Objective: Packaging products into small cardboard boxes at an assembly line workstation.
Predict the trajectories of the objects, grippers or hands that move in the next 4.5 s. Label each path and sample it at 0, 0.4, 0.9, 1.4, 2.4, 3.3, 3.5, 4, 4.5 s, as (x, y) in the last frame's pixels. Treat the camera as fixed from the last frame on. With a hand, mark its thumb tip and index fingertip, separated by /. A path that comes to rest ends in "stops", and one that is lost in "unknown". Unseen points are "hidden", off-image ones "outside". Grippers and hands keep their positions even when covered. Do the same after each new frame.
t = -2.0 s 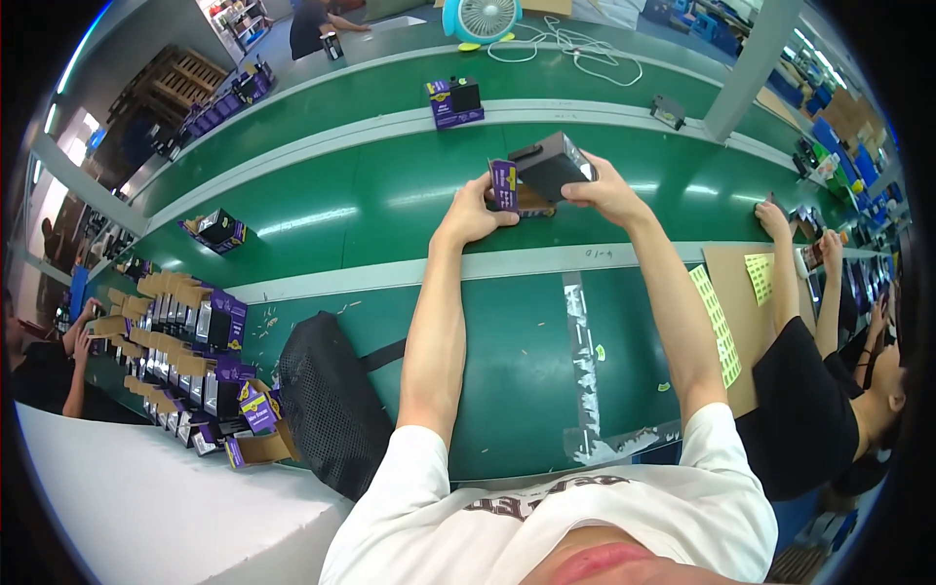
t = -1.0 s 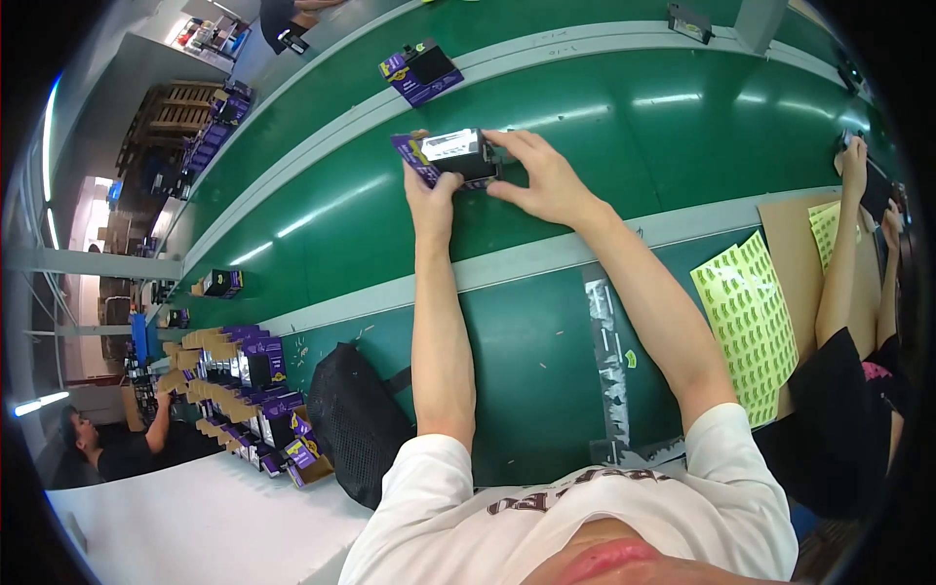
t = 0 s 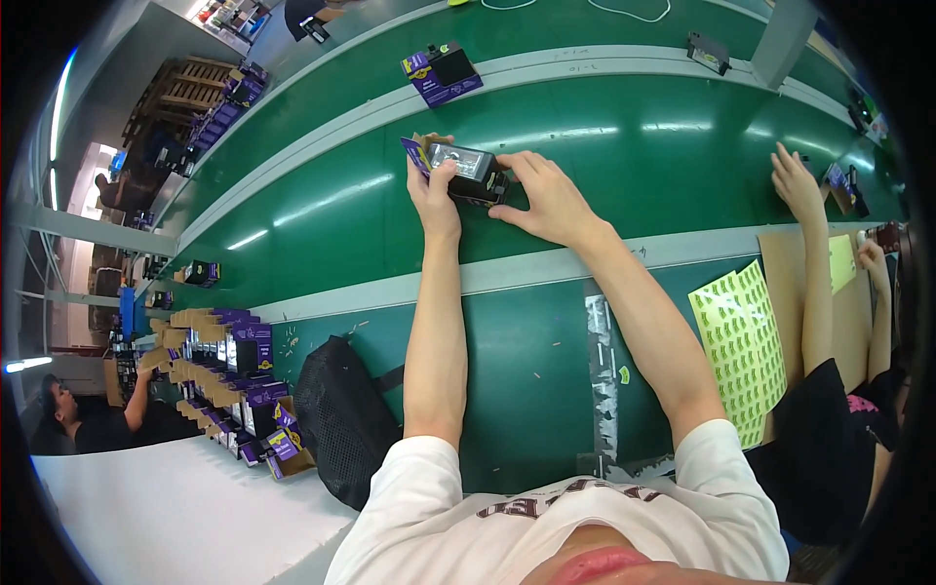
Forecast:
black ink cartridge: (465, 171) (497, 139) (243, 286) stops
purple cardboard box: (439, 167) (473, 136) (235, 289) stops
black ink cartridge: (874, 222) (874, 222) (874, 222) (874, 222) (605, 160) (595, 161) (638, 134) (617, 178) (568, 188)
purple cardboard box: (838, 184) (838, 184) (838, 184) (838, 184) (838, 184) (717, 108) (535, 98) (550, 193) (535, 204)
left hand: (446, 154)/(438, 131) (465, 153)/(442, 126) (547, 189)/(536, 158) (517, 158)/(516, 144) (501, 159)/(497, 142) (604, 76)/(609, 64) (444, 92)/(449, 80) (509, 154)/(515, 145) (451, 134)/(489, 130)
right hand: (501, 203)/(498, 155) (508, 184)/(511, 139) (542, 164)/(541, 131) (670, 157)/(634, 120) (566, 179)/(600, 135) (549, 172)/(577, 140) (586, 148)/(615, 128) (594, 180)/(595, 123) (566, 212)/(559, 160)

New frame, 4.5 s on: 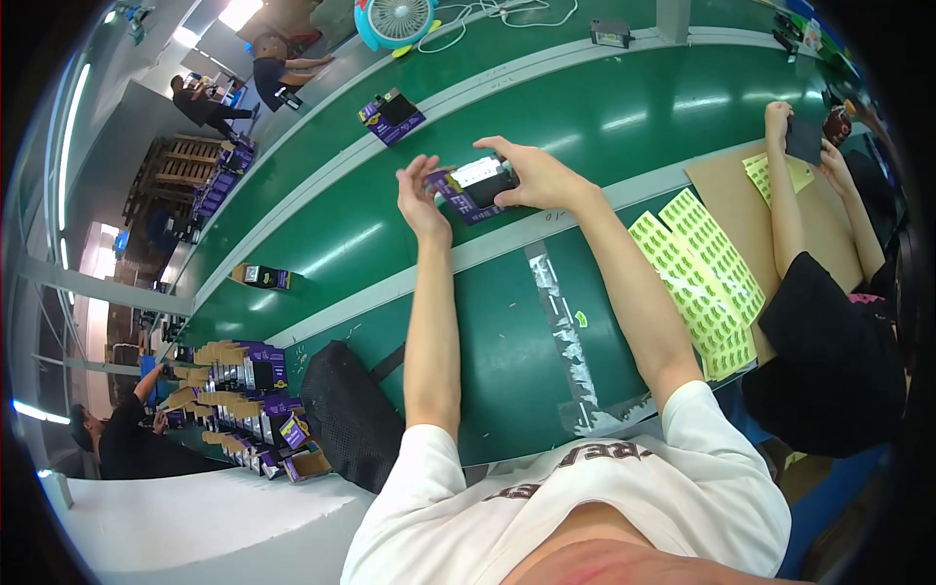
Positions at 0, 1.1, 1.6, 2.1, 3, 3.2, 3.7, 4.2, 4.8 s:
black ink cartridge: (483, 178) (453, 184) (425, 199) (235, 305) stops
purple cardboard box: (465, 199) (430, 196) (398, 207) (231, 309) stops
black ink cartridge: (803, 137) (803, 137) (803, 137) (803, 137) (803, 137) (803, 137) (803, 137) (552, 143) (482, 175)
left hand: (399, 165)/(430, 156) (396, 202)/(416, 170) (418, 194)/(367, 195) (494, 192)/(493, 170) (490, 189)/(493, 187) (489, 194)/(493, 197) (486, 189)/(492, 190) (464, 183)/(461, 173) (455, 181)/(464, 172)
right hand: (504, 205)/(488, 165) (484, 210)/(481, 170) (487, 208)/(479, 172) (492, 200)/(484, 177) (499, 189)/(497, 159) (497, 197)/(493, 165) (492, 194)/(485, 154) (527, 147)/(564, 104) (492, 202)/(483, 142)

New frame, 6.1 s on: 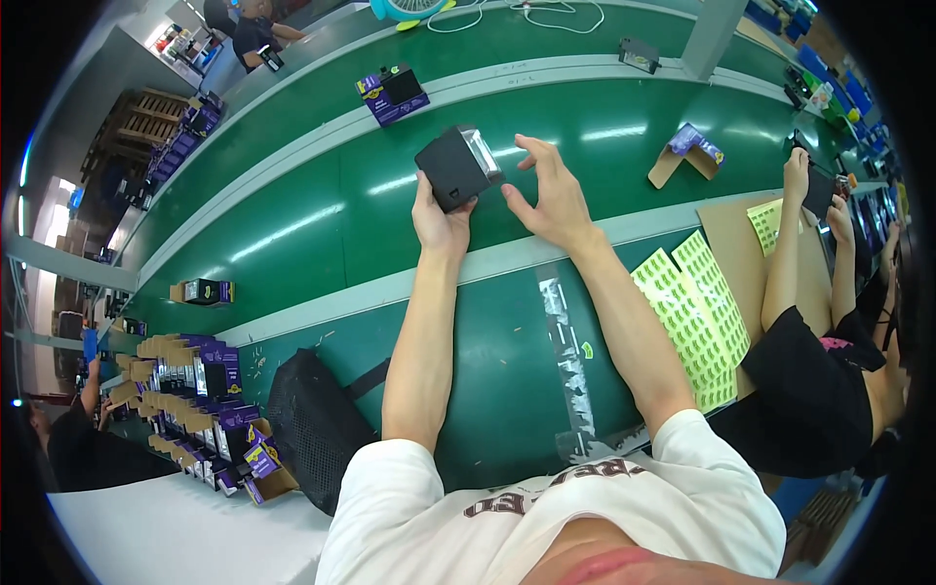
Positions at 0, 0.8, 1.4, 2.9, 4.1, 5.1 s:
black ink cartridge: (458, 167) (487, 193) (629, 103) (529, 201) (324, 274) (324, 274)
purple cardboard box: (684, 154) (684, 154) (684, 154) (487, 206) (320, 295) (320, 295)
black ink cartridge: (819, 190) (819, 190) (819, 190) (819, 190) (819, 190) (516, 180)
purple cardboard box: hidden hidden hidden (257, 452) (257, 452) (227, 344)
left hand: (422, 175)/(444, 161) (418, 168)/(444, 154) (541, 180)/(532, 149) (401, 148)/(410, 140) (273, 138)/(238, 134) (245, 360)/(198, 345)
right hand: (512, 193)/(518, 140) (509, 193)/(489, 164) (532, 138)/(559, 89) (521, 229)/(499, 174) (517, 158)/(517, 140) (514, 178)/(519, 144)

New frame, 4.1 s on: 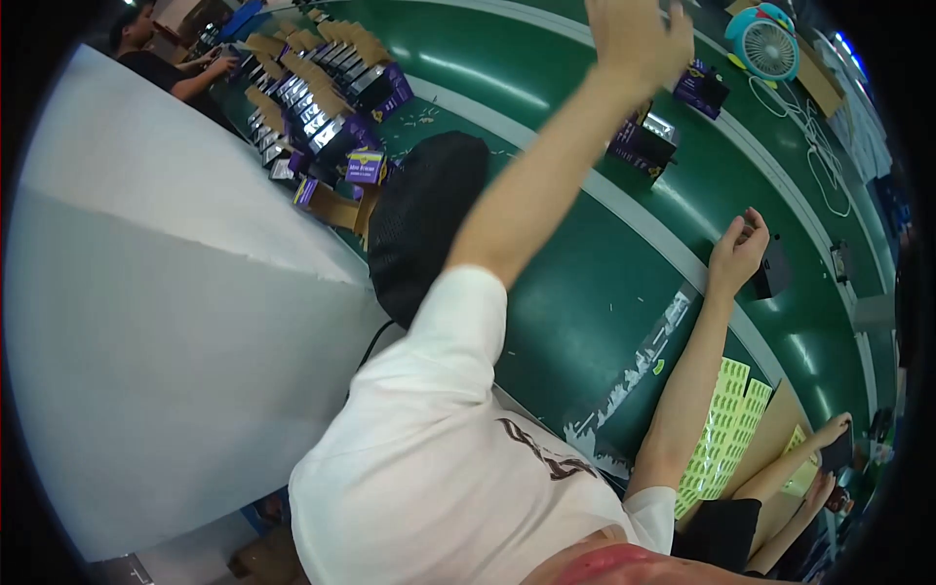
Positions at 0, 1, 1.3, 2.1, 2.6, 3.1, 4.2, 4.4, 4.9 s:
black ink cartridge: (769, 268) (716, 211) (701, 198) (760, 217) (770, 216) (711, 222) (665, 141) (659, 122) (659, 122)
purple cardboard box: (366, 170) (499, 70) (668, 216) (653, 217) (695, 205) (695, 217) (649, 137) (649, 126) (649, 126)
black ink cartridge: (838, 446) (838, 446) (838, 446) (838, 446) (838, 446) (838, 446) (757, 237) (752, 244) (730, 219)
left hand: (660, 29)/outside (493, 92)/(477, 44) (655, 227)/(672, 184) (618, 237)/(632, 191) (641, 186)/(662, 166) (670, 218)/(703, 180) (639, 169)/(625, 110) (685, 120)/(659, 59) (411, 87)/(387, 83)
right hand: (740, 220)/(749, 211) (726, 227)/(751, 214) (706, 217)/(738, 202) (754, 235)/(761, 216) (755, 243)/(767, 212) (705, 258)/(719, 213) (737, 247)/(782, 231) (732, 255)/(769, 233) (711, 234)/(744, 207)

